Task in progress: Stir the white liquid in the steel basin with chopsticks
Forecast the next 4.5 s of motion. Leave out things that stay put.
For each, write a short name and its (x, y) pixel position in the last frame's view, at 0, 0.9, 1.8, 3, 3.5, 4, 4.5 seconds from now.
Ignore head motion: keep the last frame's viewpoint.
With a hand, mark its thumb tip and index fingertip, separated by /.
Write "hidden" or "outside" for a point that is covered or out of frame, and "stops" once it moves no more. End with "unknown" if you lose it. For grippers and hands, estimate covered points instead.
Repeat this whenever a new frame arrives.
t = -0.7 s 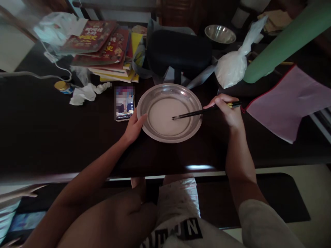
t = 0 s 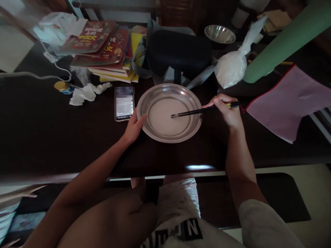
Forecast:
pair of black chopsticks: (205, 110) (201, 115) (202, 109) (206, 112) (198, 114) (204, 110) (202, 114)

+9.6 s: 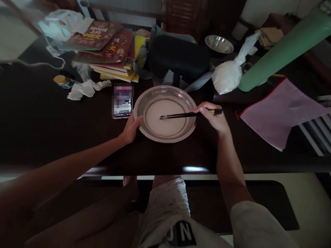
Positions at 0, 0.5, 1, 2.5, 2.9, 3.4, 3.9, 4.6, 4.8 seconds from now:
pair of black chopsticks: (191, 114) (199, 112) (199, 117) (201, 116) (202, 118) (190, 118) (201, 115) (195, 126) (193, 119)
right hand: (201, 107)/(196, 112) (204, 104)/(199, 111) (204, 103)/(199, 113) (208, 106)/(202, 114) (207, 107)/(202, 115) (200, 112)/(195, 116) (209, 103)/(203, 112) (200, 120)/(197, 124) (199, 112)/(196, 117)

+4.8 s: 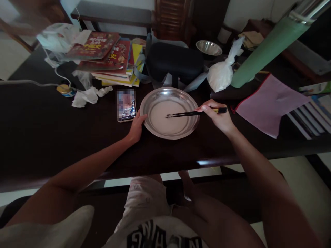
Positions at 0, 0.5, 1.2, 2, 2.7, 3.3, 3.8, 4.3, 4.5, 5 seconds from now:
pair of black chopsticks: (197, 113) (197, 115) (189, 121) (189, 121) (194, 124) (199, 120) (200, 125) (191, 122) (201, 123) (192, 124)
right hand: (202, 106)/(198, 112) (207, 108)/(202, 116) (195, 119)/(194, 123) (196, 119)/(195, 124) (203, 117)/(199, 124) (207, 116)/(203, 122) (210, 116)/(204, 125) (199, 120)/(197, 125) (210, 115)/(204, 124) (200, 119)/(197, 125)

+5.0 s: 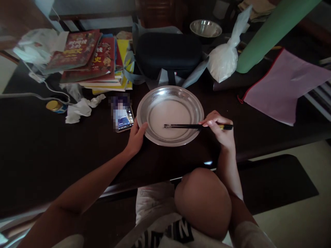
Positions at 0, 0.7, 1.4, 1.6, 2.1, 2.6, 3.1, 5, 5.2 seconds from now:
pair of black chopsticks: (199, 127) (200, 127) (201, 127) (206, 124) (203, 127) (202, 122) (207, 127) (201, 126) (209, 124)
right hand: (208, 121)/(204, 127) (210, 120)/(206, 127) (210, 119)/(206, 127) (216, 116)/(211, 125) (213, 119)/(208, 127) (212, 119)/(207, 125) (217, 116)/(211, 126) (211, 119)/(208, 126) (218, 116)/(212, 125)

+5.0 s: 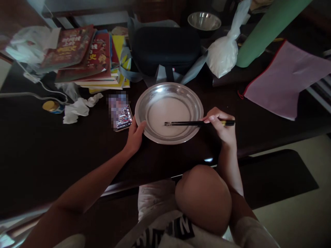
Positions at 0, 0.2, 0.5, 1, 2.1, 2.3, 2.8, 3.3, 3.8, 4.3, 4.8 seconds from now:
pair of black chopsticks: (200, 123) (208, 121) (205, 120) (204, 123) (199, 122) (206, 123) (199, 122) (207, 123) (200, 122) (207, 121) (199, 122)
right hand: (211, 116)/(207, 123) (218, 112)/(211, 122) (215, 114)/(209, 122) (214, 114)/(208, 120) (209, 116)/(204, 120) (214, 113)/(208, 119) (210, 116)/(204, 120) (215, 114)/(208, 120) (210, 116)/(204, 120) (215, 113)/(208, 119) (209, 116)/(203, 120)

